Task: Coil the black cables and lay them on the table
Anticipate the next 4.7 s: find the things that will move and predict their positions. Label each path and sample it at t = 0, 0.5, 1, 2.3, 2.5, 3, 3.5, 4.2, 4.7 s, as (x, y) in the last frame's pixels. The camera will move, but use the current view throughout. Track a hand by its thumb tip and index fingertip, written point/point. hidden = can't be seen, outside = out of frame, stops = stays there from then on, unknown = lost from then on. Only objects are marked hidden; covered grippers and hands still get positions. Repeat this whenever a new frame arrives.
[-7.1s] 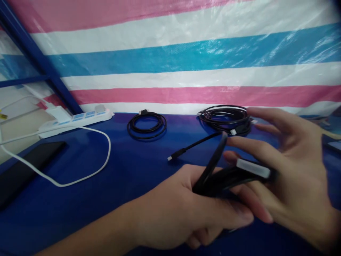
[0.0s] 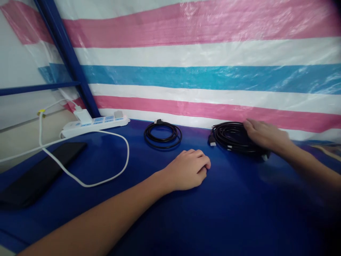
black HDMI cable: hidden (244, 133) (243, 131) (251, 136) (248, 137) (259, 136) stops
black HDMI cable: (163, 134) (162, 136) (165, 147) stops
pile of coiled black cables: (238, 142) (238, 142) (238, 142) (247, 142) (244, 142) (250, 142) (251, 142) (250, 143) (252, 144)
left hand: (206, 168)/(208, 171) (176, 146)/(171, 146) (196, 150)/(190, 150) unknown

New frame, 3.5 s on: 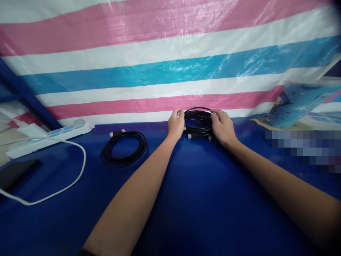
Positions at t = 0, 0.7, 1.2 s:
left hand: (185, 110)/(184, 110) (186, 111)/(184, 112) (191, 108)/(190, 106)
right hand: (209, 112)/(209, 112) (209, 118)/(209, 118) (210, 120)/(209, 120)

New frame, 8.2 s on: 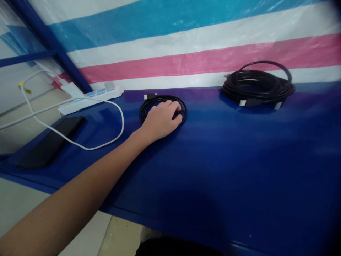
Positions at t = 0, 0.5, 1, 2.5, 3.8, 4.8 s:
black HDMI cable: (163, 112) (163, 112) (183, 121) (247, 101) (251, 169) (248, 145)
left hand: (180, 115)/(180, 112) (181, 115)/(179, 113) (212, 129)/(200, 126) (257, 103)/(254, 114) (261, 98)/(237, 116) (262, 119)/(243, 120)

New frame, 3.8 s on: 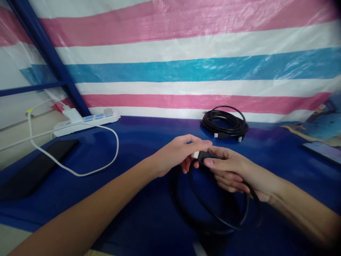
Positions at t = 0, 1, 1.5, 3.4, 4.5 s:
black HDMI cable: (216, 193) (213, 174) (206, 163) (214, 146) (216, 162)
left hand: (215, 144)/(206, 151) (216, 158)/(207, 157) (215, 133)/(196, 149) (212, 142)/(219, 140) (233, 164)/(239, 177)
right hand: (201, 159)/(195, 161) (208, 157)/(202, 154) (210, 152)/(219, 162) (236, 131)/(241, 159) (223, 165)/(230, 142)

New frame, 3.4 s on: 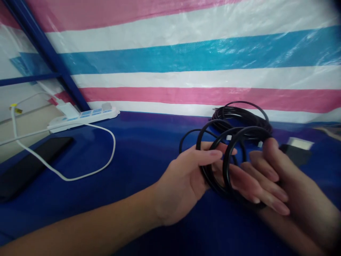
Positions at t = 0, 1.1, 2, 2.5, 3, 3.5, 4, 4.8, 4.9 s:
black HDMI cable: (232, 160) (236, 188) (253, 156) (239, 155) (230, 181) (231, 196) (224, 195) (244, 167) (226, 181)
left hand: (232, 159)/(244, 154) (269, 199)/(279, 222) (207, 146)/(213, 151) (256, 173)/(251, 167) (241, 159)/(219, 193) (259, 178)/(238, 191) (244, 176)/(231, 184) (252, 175)/(252, 171) (227, 150)/(230, 167)
right hand: (270, 140)/(272, 180) (243, 186)/(253, 152) (273, 142)/(258, 138) (250, 148)/(241, 147) (227, 162)/(256, 205) (242, 176)/(227, 160) (225, 181)/(257, 208) (245, 152)/(241, 150) (235, 158)/(235, 160)

